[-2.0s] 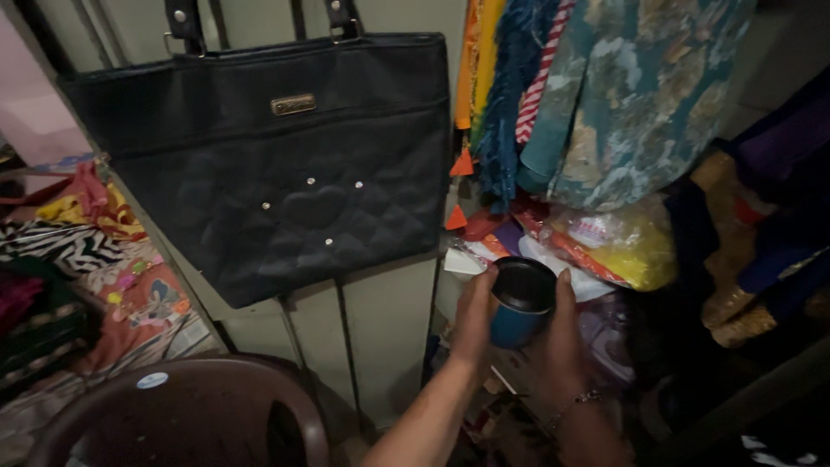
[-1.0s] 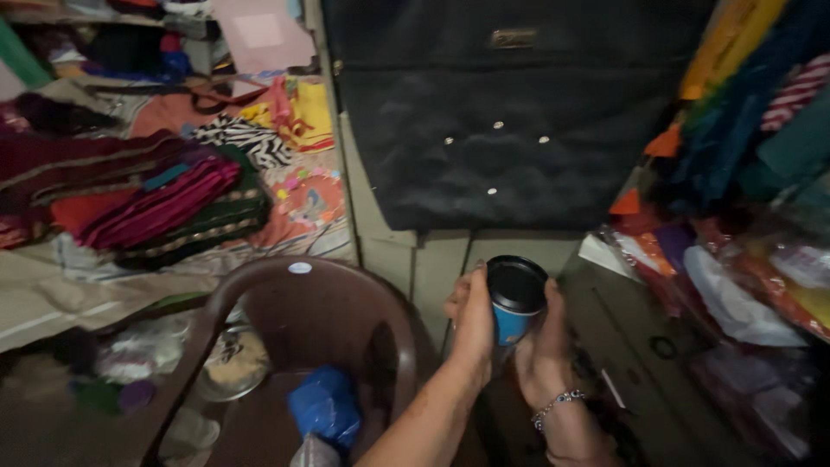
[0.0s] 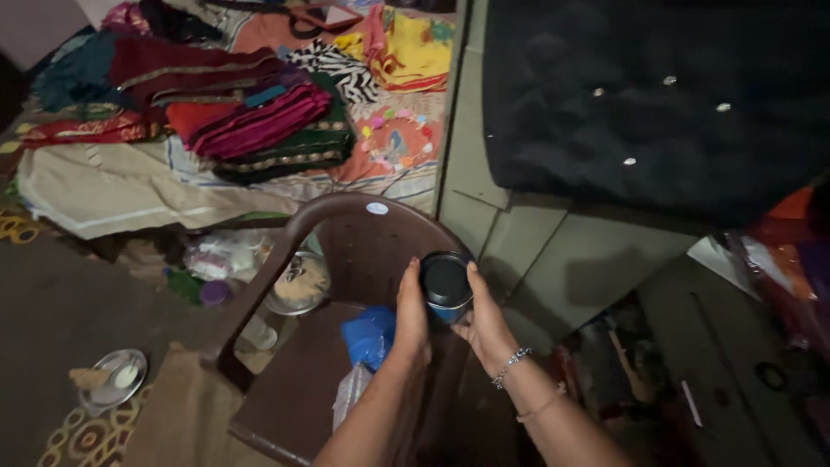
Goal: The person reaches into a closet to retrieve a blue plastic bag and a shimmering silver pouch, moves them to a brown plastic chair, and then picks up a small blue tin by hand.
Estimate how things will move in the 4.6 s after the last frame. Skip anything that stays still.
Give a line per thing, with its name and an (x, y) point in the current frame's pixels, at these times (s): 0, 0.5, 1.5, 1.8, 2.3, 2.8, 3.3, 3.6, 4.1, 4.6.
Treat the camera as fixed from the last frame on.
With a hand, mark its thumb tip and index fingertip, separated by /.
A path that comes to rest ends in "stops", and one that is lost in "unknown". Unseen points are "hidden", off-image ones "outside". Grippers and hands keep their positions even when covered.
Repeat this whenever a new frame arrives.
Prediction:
small blue tin with black lid: (446, 287) (398, 316) (394, 349) (397, 349) (397, 356) (404, 366) (405, 372) (405, 375) (403, 373) (401, 367)
left hand: (411, 261)/(433, 260) (369, 294)/(395, 300) (370, 338)/(379, 338) (379, 339)/(390, 335) (379, 348)/(388, 347) (390, 359)/(394, 359) (391, 366)/(396, 368) (394, 370)/(395, 371) (390, 367)/(392, 369) (390, 368)/(385, 367)
right hand: (471, 267)/(448, 275) (420, 295)/(417, 302) (413, 329)/(400, 343) (415, 331)/(404, 343) (413, 338)/(403, 351) (418, 351)/(411, 365) (416, 354)/(413, 371) (413, 355)/(410, 372) (411, 355)/(409, 370) (414, 351)/(413, 363)

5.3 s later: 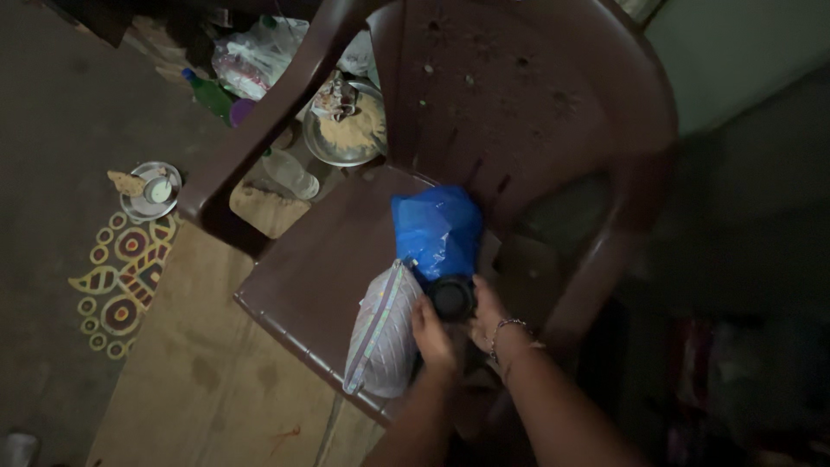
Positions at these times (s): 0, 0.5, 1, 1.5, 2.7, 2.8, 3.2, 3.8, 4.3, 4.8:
left hand: (423, 303)/(425, 298) (411, 313)/(439, 303) (402, 311)/(427, 303) (521, 327)/(539, 303) outside outside unknown
right hand: (477, 275)/(464, 287) (486, 288)/(467, 297) (519, 282)/(480, 284) (705, 346)/(616, 317) unknown

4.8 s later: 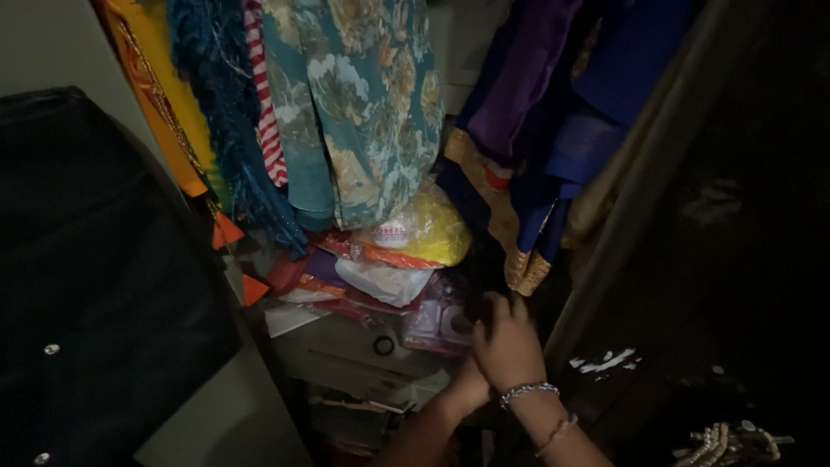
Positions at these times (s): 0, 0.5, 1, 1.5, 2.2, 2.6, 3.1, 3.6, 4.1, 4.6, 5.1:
black-lidded jar with orange label: hidden hidden hidden hidden (430, 335) (399, 346) (376, 355) (361, 370) (345, 393) (343, 408) (349, 396)
left hand: (509, 351)/(517, 349) (497, 344)/(509, 339) (505, 339)/(517, 336) (500, 336)/(512, 325) (456, 365)/(406, 319) (427, 368)/(369, 330) (406, 381)/(346, 341) (321, 379)/(316, 348) (283, 388)/(311, 367) (280, 391)/(306, 366) (296, 394)/(304, 364)
right hand: (478, 323)/(493, 289) (478, 337)/(495, 317) (486, 336)/(500, 324) (469, 321)/(494, 291) (432, 322)/(453, 293) (412, 331)/(421, 303) (396, 334)/(390, 318) (383, 342)/(378, 327) (375, 362)/(369, 340) (375, 362)/(343, 366) (390, 357)/(367, 353)

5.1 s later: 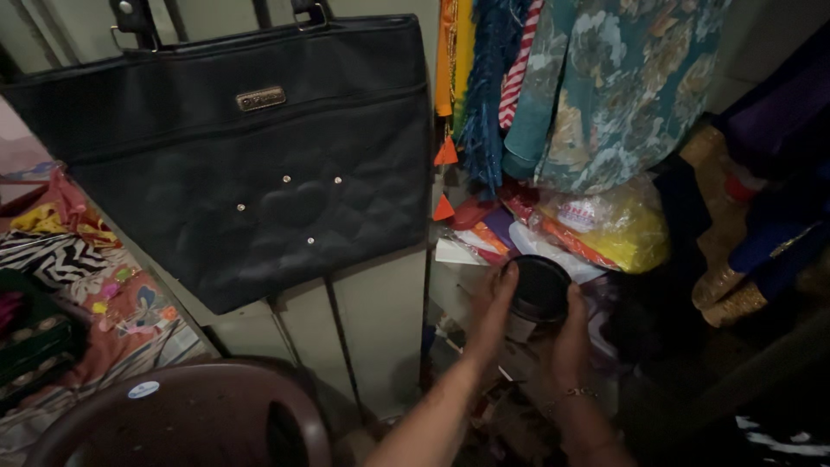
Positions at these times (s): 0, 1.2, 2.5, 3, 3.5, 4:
black-lidded jar with orange label: (533, 297) (524, 296) (485, 301) (417, 314) (356, 335) (289, 366)
left hand: (510, 267)/(509, 257) (486, 262)/(499, 261) (454, 284)/(463, 279) (386, 299)/(401, 298) (315, 327)/(333, 325) (248, 361)/(272, 363)
right hand: (577, 288)/(553, 279) (562, 275)/(535, 274) (515, 286)/(494, 280) (442, 299)/(424, 295) (380, 315)/(369, 316) (311, 342)/(298, 348)

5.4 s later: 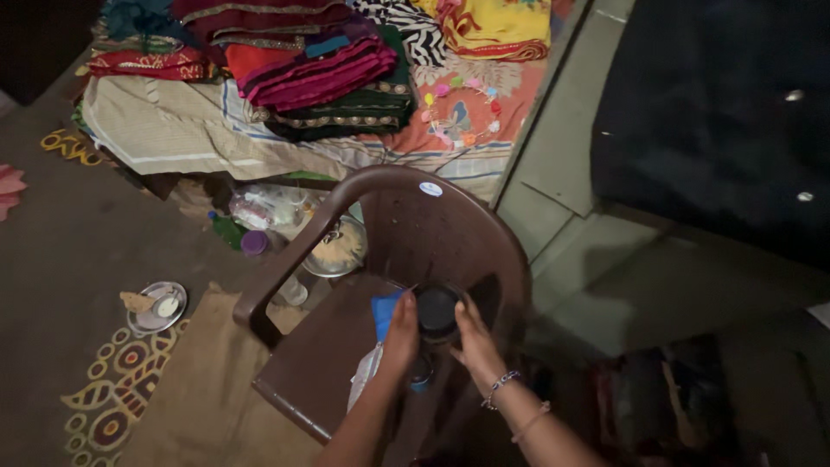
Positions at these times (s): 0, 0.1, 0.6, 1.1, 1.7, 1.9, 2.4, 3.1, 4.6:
black-lidded jar with orange label: (437, 315) (427, 321) (409, 330) (404, 338) (411, 341) (410, 340) (405, 331) (399, 328) (374, 325)
left hand: (407, 299)/(408, 292) (399, 310)/(401, 303) (388, 317)/(389, 313) (389, 329)/(388, 328) (398, 327)/(392, 333) (395, 326)/(392, 330) (393, 322)/(390, 320) (387, 320)/(387, 318) (364, 322)/(362, 312)
right hand: (461, 303)/(462, 292) (450, 310)/(448, 296) (426, 329)/(426, 313) (417, 330)/(418, 324) (423, 335)/(420, 331) (424, 335)/(423, 332) (420, 332)/(419, 325) (408, 334)/(410, 327) (384, 326)/(382, 326)

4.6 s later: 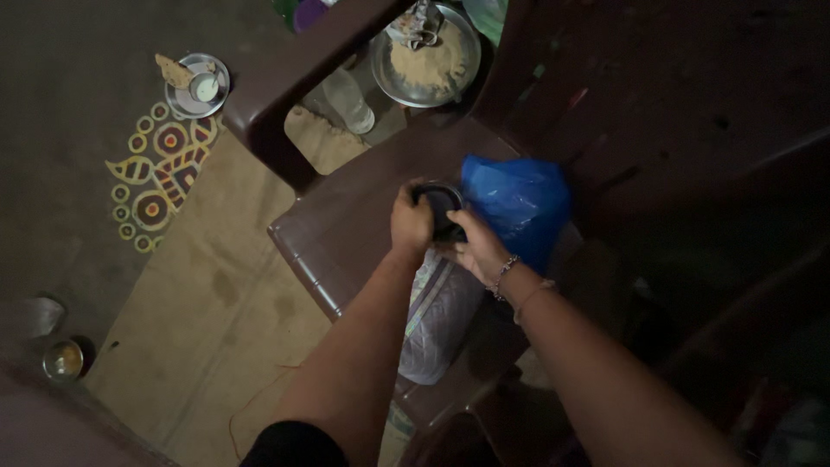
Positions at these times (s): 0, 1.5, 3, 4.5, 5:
black-lidded jar with orange label: (440, 211) (447, 224) outside hidden hidden
left hand: (421, 199)/(421, 182) (459, 193)/(427, 170) unknown
right hand: (452, 215)/(446, 212) (476, 214)/(472, 210) unknown

